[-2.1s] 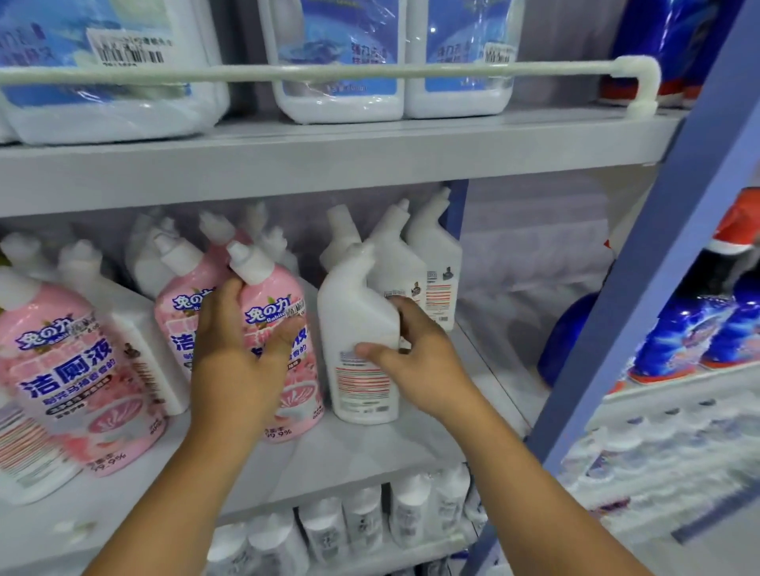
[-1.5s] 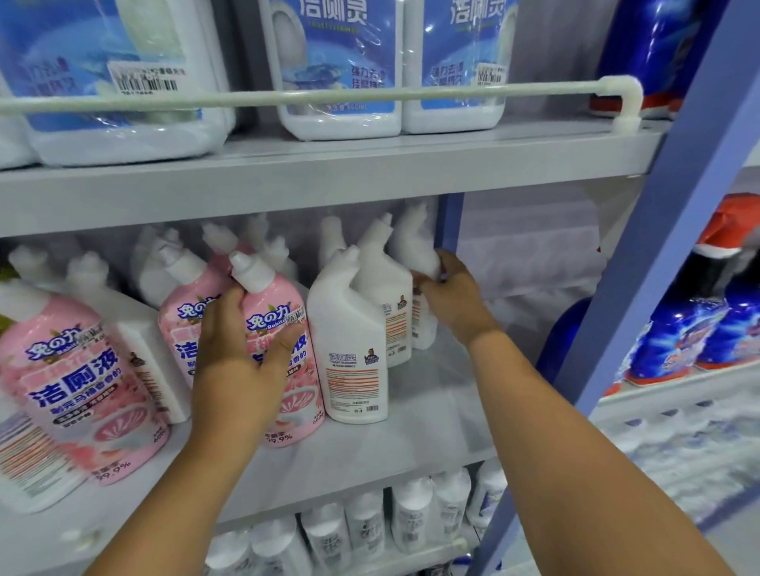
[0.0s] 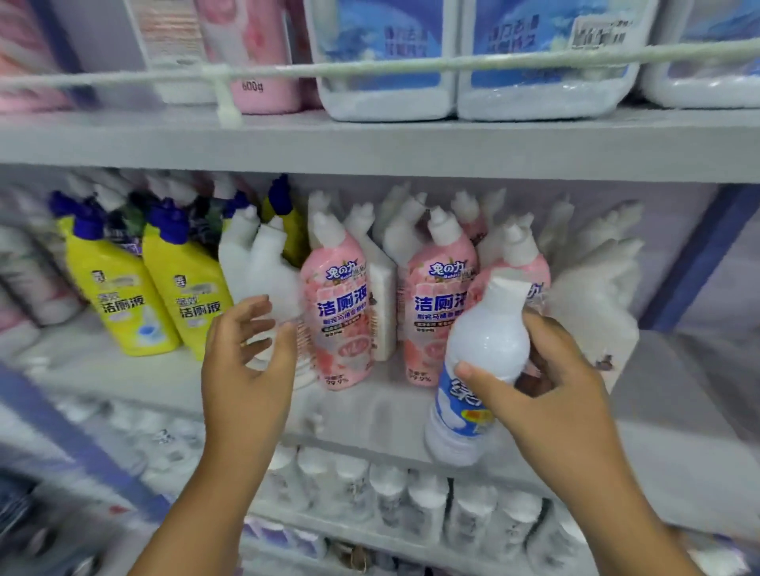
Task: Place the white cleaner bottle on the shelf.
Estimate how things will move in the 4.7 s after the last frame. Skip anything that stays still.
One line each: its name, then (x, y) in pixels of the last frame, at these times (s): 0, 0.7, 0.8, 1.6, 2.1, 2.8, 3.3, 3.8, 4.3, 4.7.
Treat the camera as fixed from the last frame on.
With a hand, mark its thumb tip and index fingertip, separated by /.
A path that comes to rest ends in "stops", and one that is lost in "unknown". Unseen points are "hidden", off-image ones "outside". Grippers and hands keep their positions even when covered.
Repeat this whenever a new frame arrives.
round white bottle with blue label: (477, 371) (383, 337) (392, 339) (417, 345) (416, 344) (414, 345) (413, 349) (386, 364) (213, 425) outside
round white bottle with blue label: hidden hidden hidden hidden (290, 218) (273, 218) (213, 316) (235, 321) outside outside
white angled-neck cleaner bottle: (275, 303) (311, 292) (321, 287) (344, 292) stops
white angled-neck cleaner bottle: hidden (299, 233) (299, 233) (333, 263) (356, 270) stops
left hand: (284, 325)/(268, 301) (321, 313)/(307, 284) (335, 310)/(318, 278) (358, 238)/(338, 228) (342, 216)/(333, 218) (319, 197)/(317, 205) (274, 276)/(279, 278) (277, 368)/(260, 317) (77, 448)/(54, 382) outside
right hand: (451, 379)/(484, 312) (360, 340)/(405, 288) (368, 339)/(418, 291) (391, 344)/(452, 298) (386, 344)/(453, 299) (388, 349)/(451, 297) (389, 354)/(443, 299) (335, 400)/(386, 364) (171, 477)/(205, 434) outside

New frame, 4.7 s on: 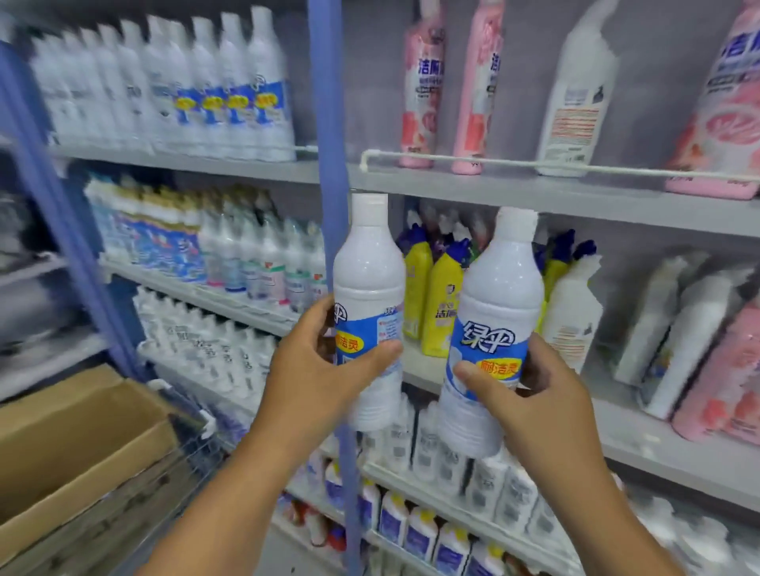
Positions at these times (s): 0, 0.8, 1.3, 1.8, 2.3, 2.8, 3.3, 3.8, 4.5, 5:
round white bottle with blue label: (490, 336) (272, 120) (275, 93) (271, 95) (231, 58) (273, 58) (298, 102) stops
round white bottle with blue label: (368, 315) (63, 22) (226, 51) (205, 48) (205, 48) (205, 48) (265, 78) (304, 94) (324, 99) (326, 97)
left hand: (396, 345)/(369, 300) (241, 76)/(240, 68) (339, 74)/(334, 71) (306, 62)/(309, 55) outside outside (304, 22)/(302, 39) (300, 24)/(305, 32) (302, 21)/(308, 27) (292, 11)/(299, 16)
right hand: (461, 375)/(479, 338) (220, 121)/(252, 112) (225, 94)/(255, 84) (223, 93)/(253, 88) (208, 61)/(233, 59) outside (308, 8)/(298, 9) (330, 20)/(341, 26) (336, 19)/(355, 11) (331, 19)/(344, 18)

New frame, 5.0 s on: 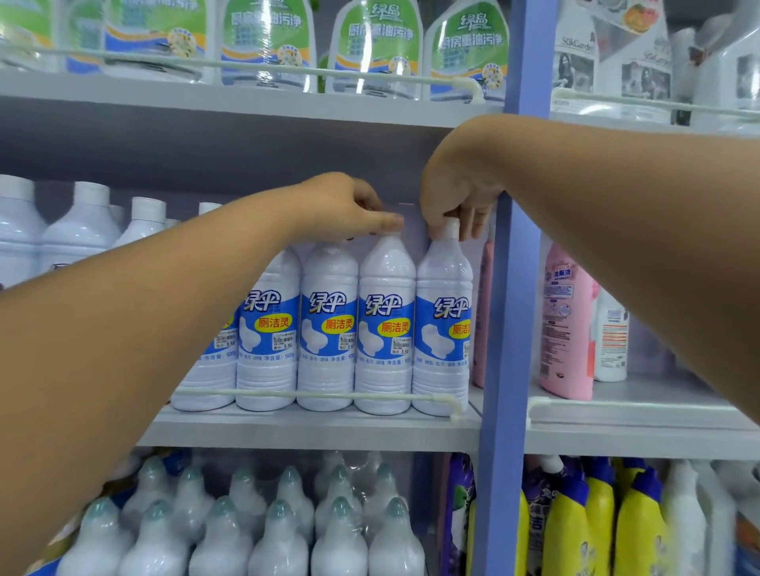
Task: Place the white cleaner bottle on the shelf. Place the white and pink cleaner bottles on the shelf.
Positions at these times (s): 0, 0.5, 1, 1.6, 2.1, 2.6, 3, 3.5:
left hand: (404, 221)/(383, 221) (358, 218)/(341, 229) (358, 218)/(342, 228) (293, 218)/(287, 221) (295, 214)/(283, 212) (347, 293)/(271, 255) outside/(562, 538) outside
right hand: (438, 233)/(440, 231) (387, 235)/(395, 237) (384, 231)/(397, 236) (379, 232)/(389, 234) (376, 232)/(384, 222) (427, 292)/(450, 251) outside/(734, 542) outside

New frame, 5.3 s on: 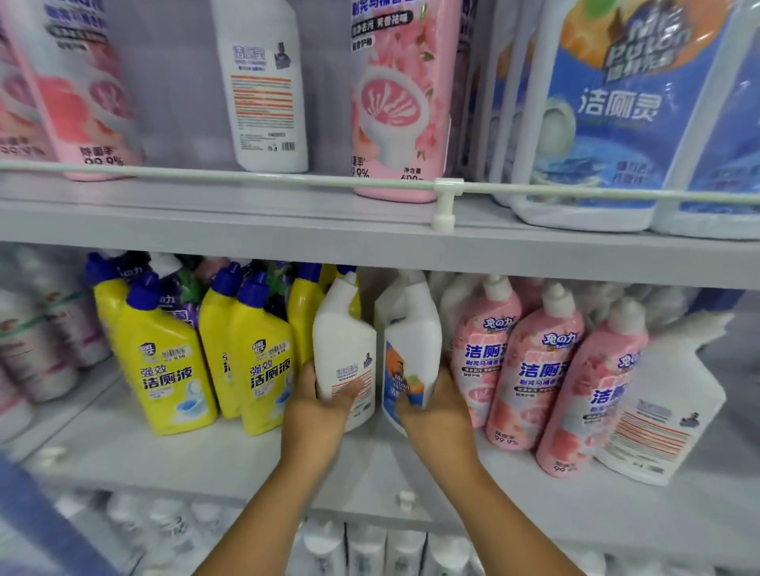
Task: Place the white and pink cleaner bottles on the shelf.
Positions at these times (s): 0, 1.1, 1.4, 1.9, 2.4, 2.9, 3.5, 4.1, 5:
white angled-neck cleaner bottle: (411, 350) (293, 41) outside (275, 27) (322, 51) (300, 32) stops
white angled-neck cleaner bottle: (344, 353) (124, 16) outside (145, 51) (123, 59) (134, 63) (206, 74) (233, 71) (247, 75)
white angled-neck cleaner bottle: (261, 71) (261, 71) (261, 71) (261, 71) (261, 71) (261, 71) (265, 63) (308, 71) (308, 72)

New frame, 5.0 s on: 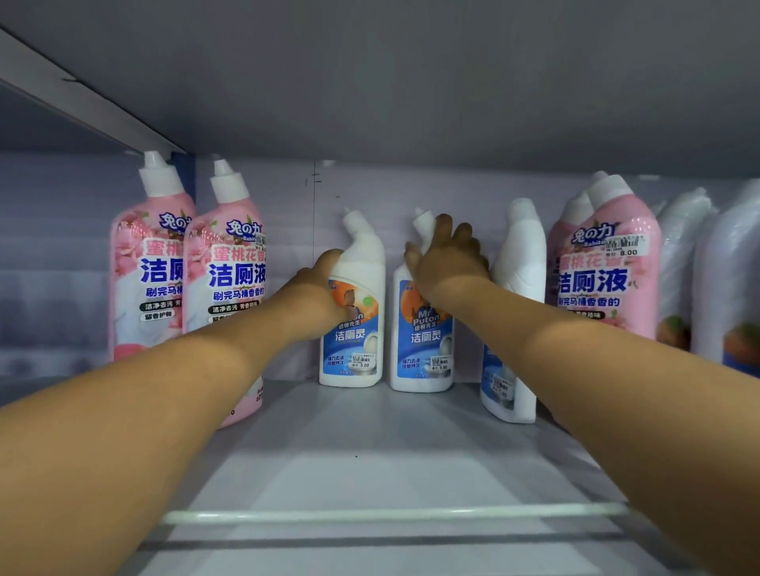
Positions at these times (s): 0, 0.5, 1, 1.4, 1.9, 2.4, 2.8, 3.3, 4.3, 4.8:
white angled-neck cleaner bottle: (514, 315) (514, 315) (514, 317) (428, 317) (356, 309) stops
pink cleaner bottle: (224, 297) (224, 297) (224, 297) (224, 297) (224, 297) (224, 297) (224, 297) (224, 297) (259, 305) (427, 524)
pink cleaner bottle: (608, 303) (608, 303) (608, 303) (608, 303) (608, 303) (608, 303) (608, 303) (608, 303) (587, 314) (720, 516)
left hand: (354, 308)/(343, 256) (360, 313)/(343, 257) (364, 294)/(339, 248) (415, 292)/(403, 264) (374, 294)/(356, 260) (363, 295)/(351, 259) (365, 294)/(350, 266) (365, 295)/(345, 264) (309, 318)/(263, 283) unknown
right hand: (412, 242)/(439, 224) (388, 274)/(439, 253) (494, 224)/(527, 216) (415, 254)/(424, 245) (408, 288)/(442, 275) (403, 318)/(430, 294) (411, 328)/(433, 310) (415, 318)/(445, 309) (555, 330)/(568, 305) unknown

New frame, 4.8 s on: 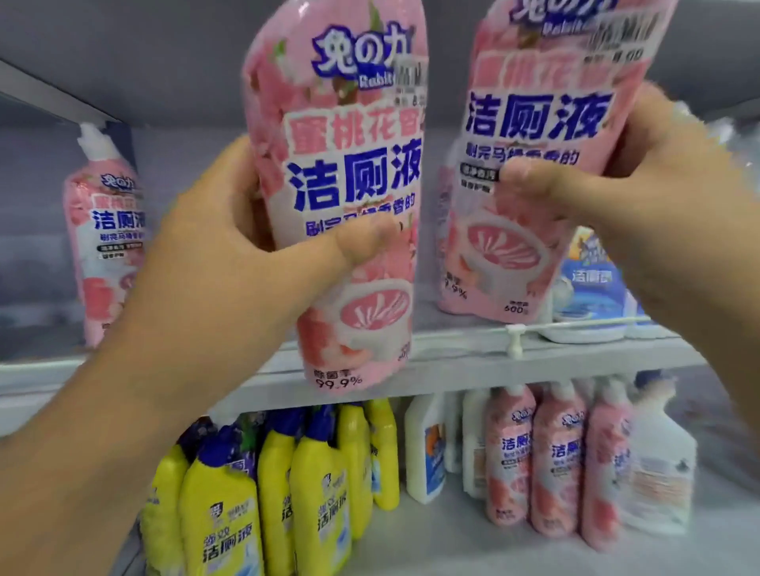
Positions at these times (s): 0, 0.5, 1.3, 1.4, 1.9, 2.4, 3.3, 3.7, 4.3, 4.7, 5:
white angled-neck cleaner bottle: (657, 463) (657, 463) (657, 463) (657, 463) (657, 463) (663, 453) (613, 502) (607, 498) (644, 533) (625, 517) (381, 308)
white angled-neck cleaner bottle: hidden hidden hidden hidden hidden hidden (632, 429) (651, 449) (720, 489) (743, 475) (674, 288)
pink cleaner bottle: (311, 366) (438, 506) (432, 461) (435, 460) (436, 462) (436, 462) (436, 462) (436, 462) (436, 462) hidden hidden
pink cleaner bottle: (496, 347) (576, 496) (503, 462) (506, 463) (505, 461) (505, 461) (505, 461) (505, 461) hidden hidden hidden

